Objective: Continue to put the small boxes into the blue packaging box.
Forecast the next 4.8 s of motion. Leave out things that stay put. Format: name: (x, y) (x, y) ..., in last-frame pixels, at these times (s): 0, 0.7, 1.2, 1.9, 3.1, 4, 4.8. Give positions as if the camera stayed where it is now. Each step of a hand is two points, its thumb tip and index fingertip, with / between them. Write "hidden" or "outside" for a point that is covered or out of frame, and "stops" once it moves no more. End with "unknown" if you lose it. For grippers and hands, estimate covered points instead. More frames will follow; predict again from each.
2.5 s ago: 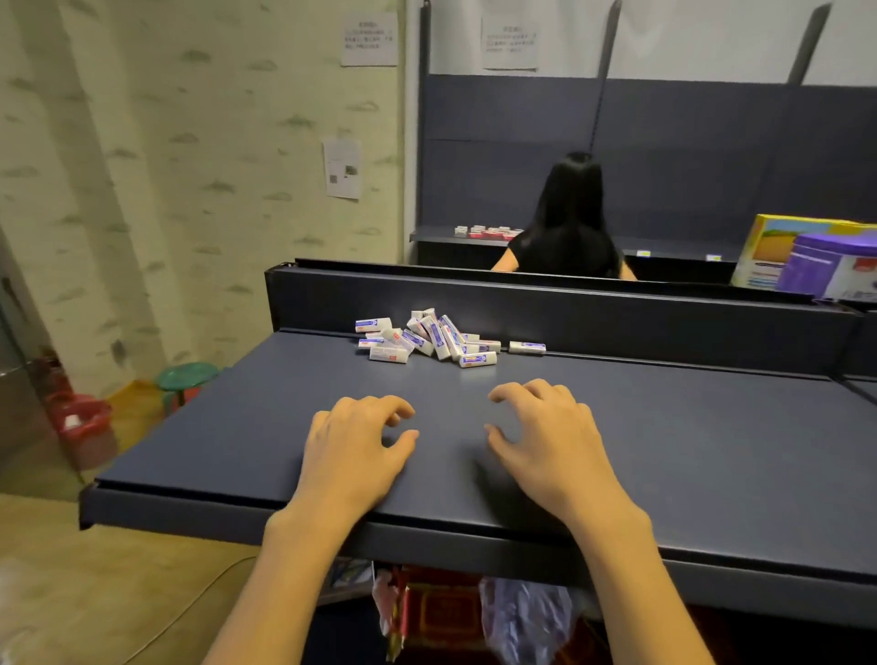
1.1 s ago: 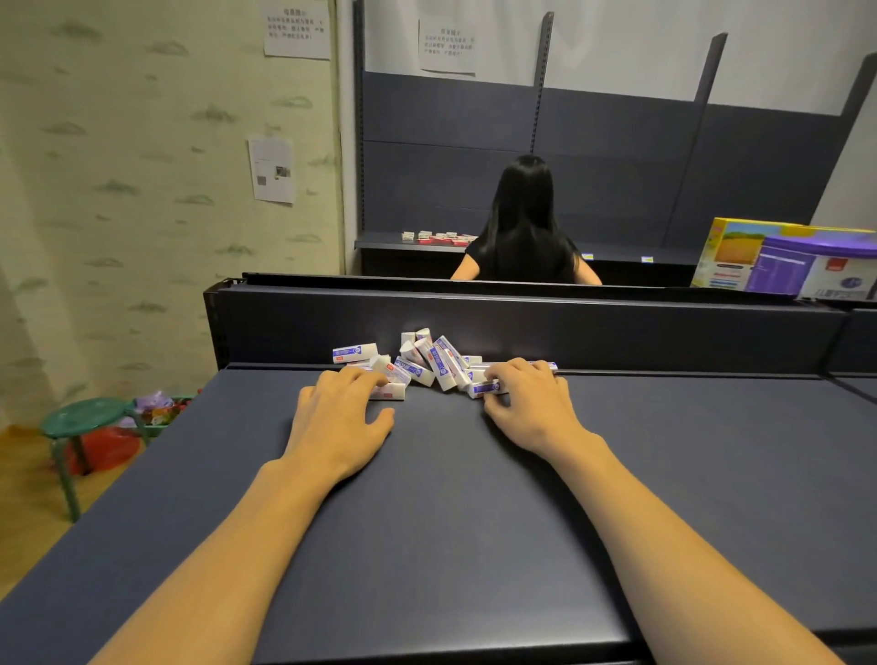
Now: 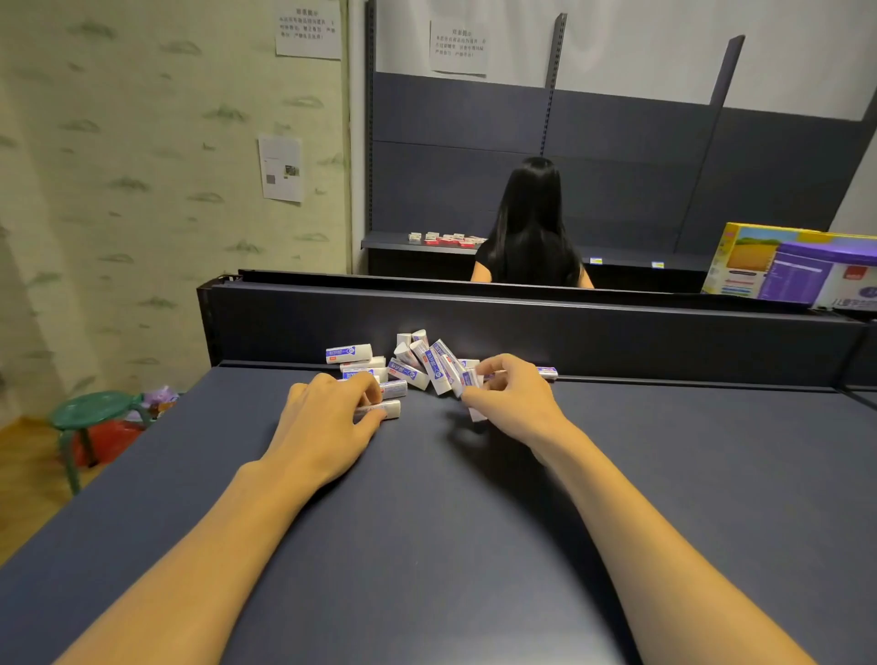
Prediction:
small white and blue box: (382, 410) (369, 425) (463, 465) outside outside outside outside
small white and blue box: (477, 404) (476, 414) (591, 485) outside outside outside outside
left hand: (389, 398)/(380, 391) (369, 422)/(378, 390) (476, 474)/(486, 440) outside outside outside outside
right hand: (462, 389)/(471, 375) (455, 428)/(467, 405) (578, 507)/(595, 478) outside outside outside outside

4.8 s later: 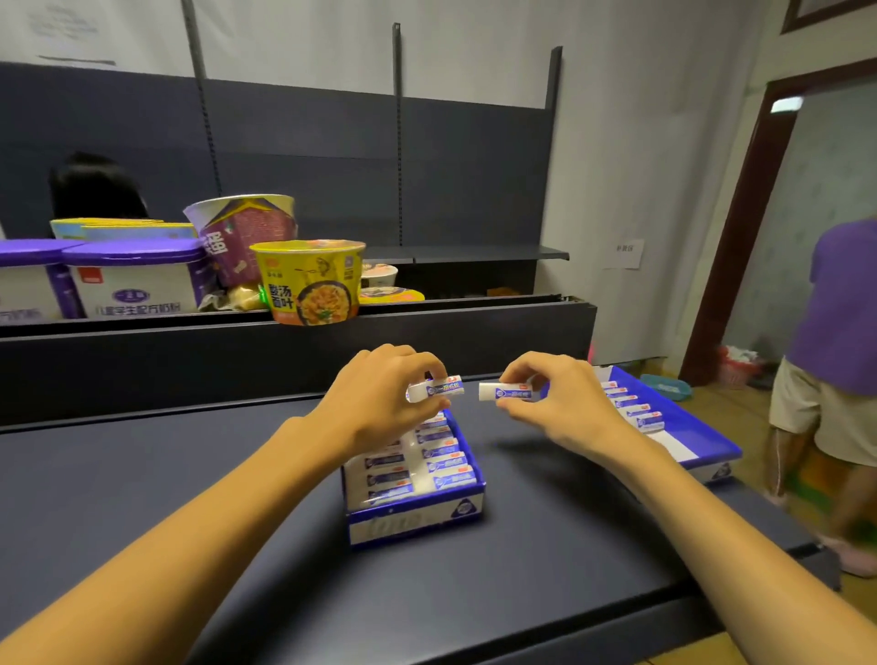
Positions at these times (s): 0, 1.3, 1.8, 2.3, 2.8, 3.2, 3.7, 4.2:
small white and blue box: (436, 389) (594, 406) (601, 405) (605, 406) (635, 406) (668, 411) (664, 433) (656, 432)
small white and blue box: (506, 392) (663, 411) (657, 427) (657, 434) stops
left hand: (452, 396)/(447, 374) (618, 412)/(595, 389) (623, 411)/(601, 390) (624, 411)/(606, 384) (656, 410)/(631, 384) (683, 416)/(657, 397) (686, 435)/(663, 416) (681, 439)/(656, 420)
right hand: (495, 402)/(499, 385) (652, 418)/(640, 400) (652, 429)/(638, 412) (652, 428)/(636, 414) (668, 406)/(658, 395) (671, 399)/(665, 396) (685, 392)/(678, 390) (688, 393)/(679, 390)

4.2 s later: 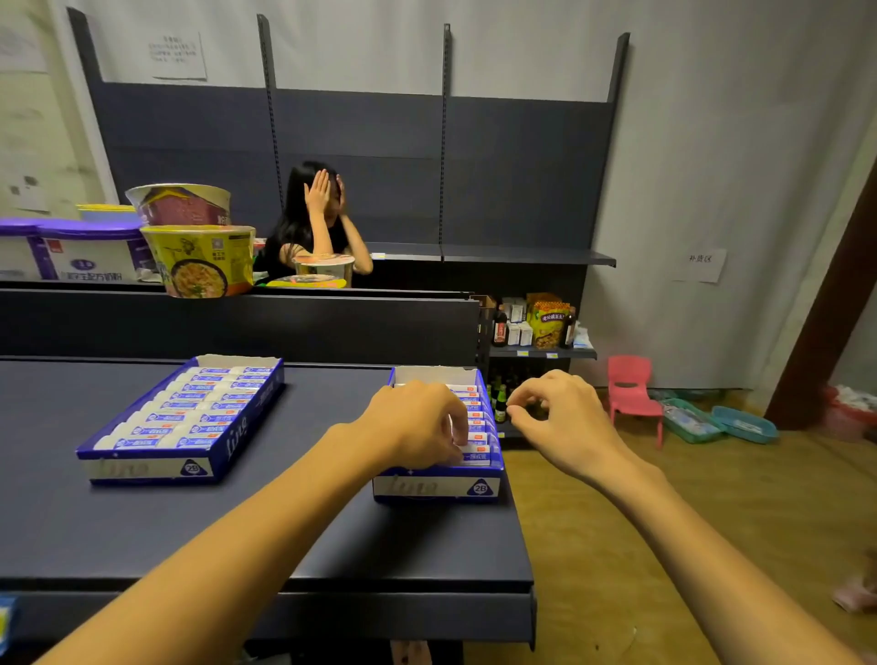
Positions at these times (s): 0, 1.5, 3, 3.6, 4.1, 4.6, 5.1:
left hand: (471, 450)/(466, 428) outside outside outside outside outside outside
right hand: (508, 403)/(504, 400) outside outside outside outside outside outside

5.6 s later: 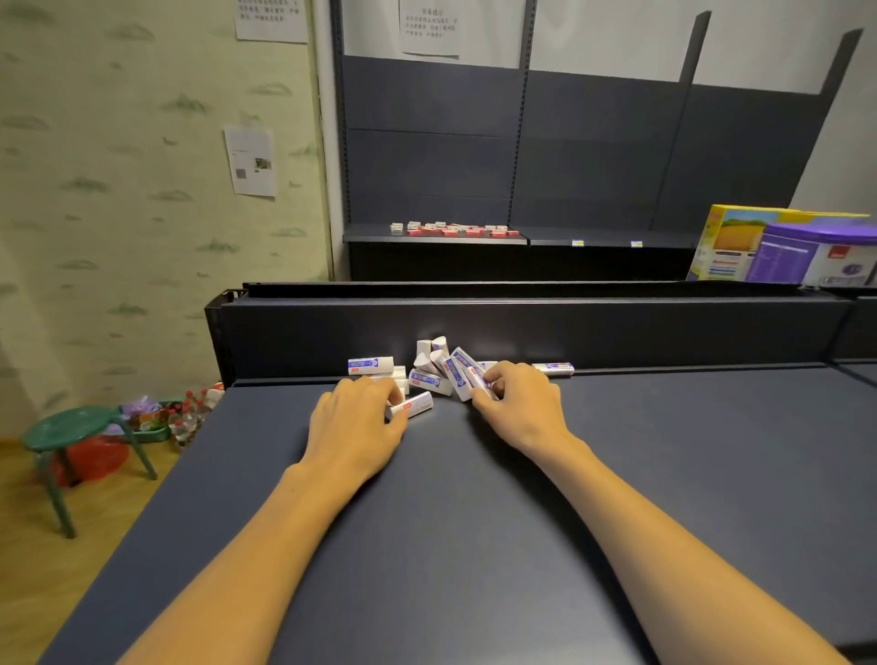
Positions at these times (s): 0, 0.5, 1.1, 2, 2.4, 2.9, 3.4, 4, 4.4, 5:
small white and blue box: (411, 406) (413, 412) (417, 434) (755, 508) outside outside outside outside outside outside
small white and blue box: (473, 372) (490, 388) (506, 424) outside outside outside outside outside outside outside
left hand: (405, 399)/(399, 393) (409, 420)/(413, 392) (410, 445)/(419, 424) (788, 538)/(764, 496) outside outside outside outside outside outside
right hand: (476, 388)/(482, 378) (484, 398)/(486, 392) (509, 420)/(491, 399) outside outside outside outside outside outside outside

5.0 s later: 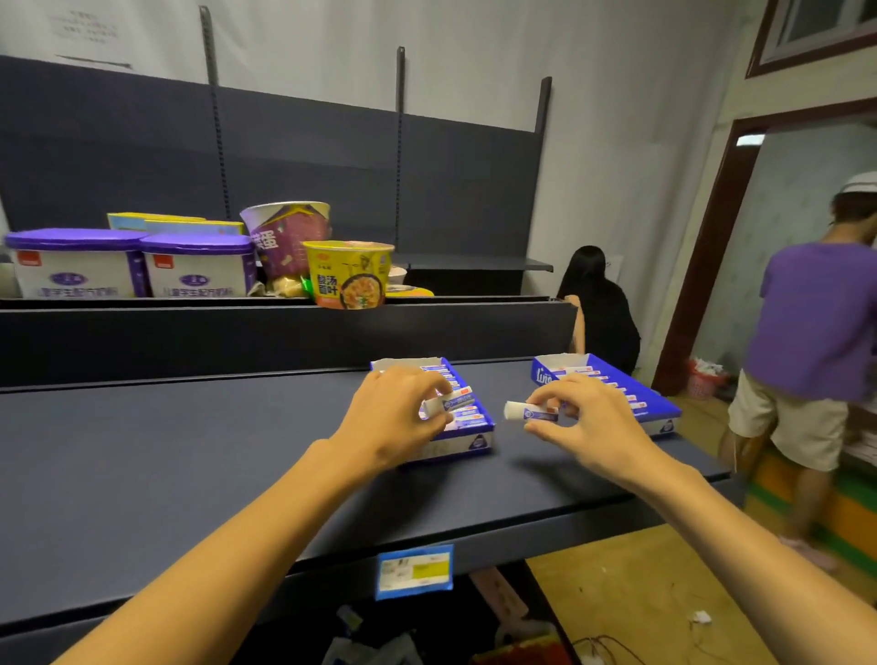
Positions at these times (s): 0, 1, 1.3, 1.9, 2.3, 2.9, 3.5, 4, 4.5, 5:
small white and blue box: (448, 402) (577, 376) (594, 381) (598, 384) (598, 385) (604, 387) (644, 399) (654, 407) (649, 414) (647, 413)
small white and blue box: (530, 411) (633, 385) (652, 390) (641, 407) (641, 411) (638, 411) hidden hidden hidden hidden
left hand: (454, 409)/(449, 385) (583, 382)/(569, 365) (601, 386)/(582, 369) (604, 389)/(587, 372) (604, 390)/(586, 373) (608, 394)/(593, 376) (647, 400)/(629, 388) (650, 404)/(636, 395) (645, 405)/(633, 401) (637, 408)/(635, 406)
right hand: (523, 425)/(527, 403) (625, 393)/(620, 377) (648, 395)/(636, 380) (640, 410)/(623, 396) (640, 408)/(627, 400) (631, 390)/(623, 382) (627, 363)/(626, 360) stops

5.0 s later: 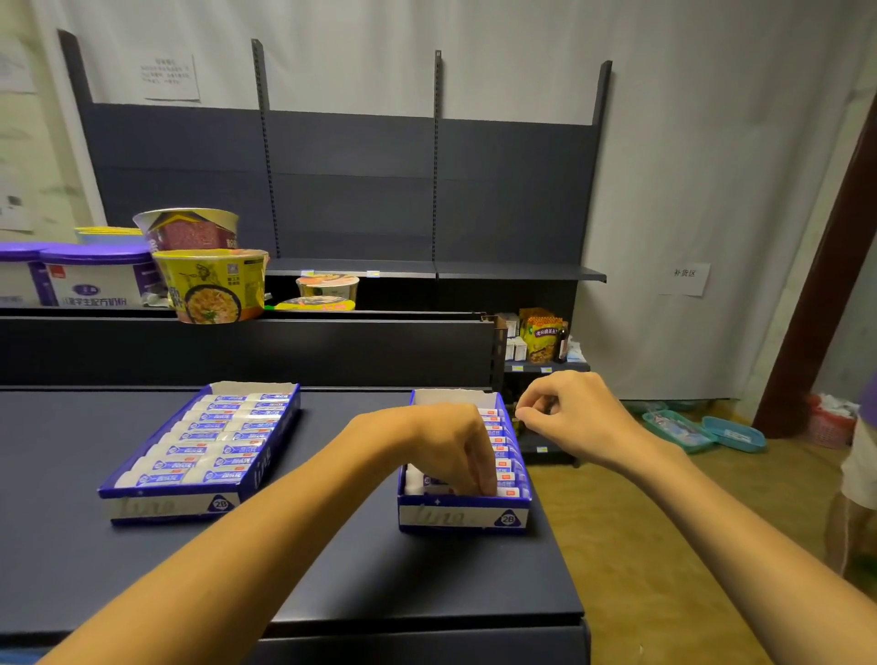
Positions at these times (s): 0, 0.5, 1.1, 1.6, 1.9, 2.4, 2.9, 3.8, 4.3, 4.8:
left hand: (482, 482)/(499, 476) (469, 439)/(470, 424) (256, 449)/(256, 412) outside outside outside outside outside outside outside
right hand: (513, 408)/(515, 408) (490, 399)/(491, 393) (315, 417)/(312, 379) outside outside outside outside outside outside outside

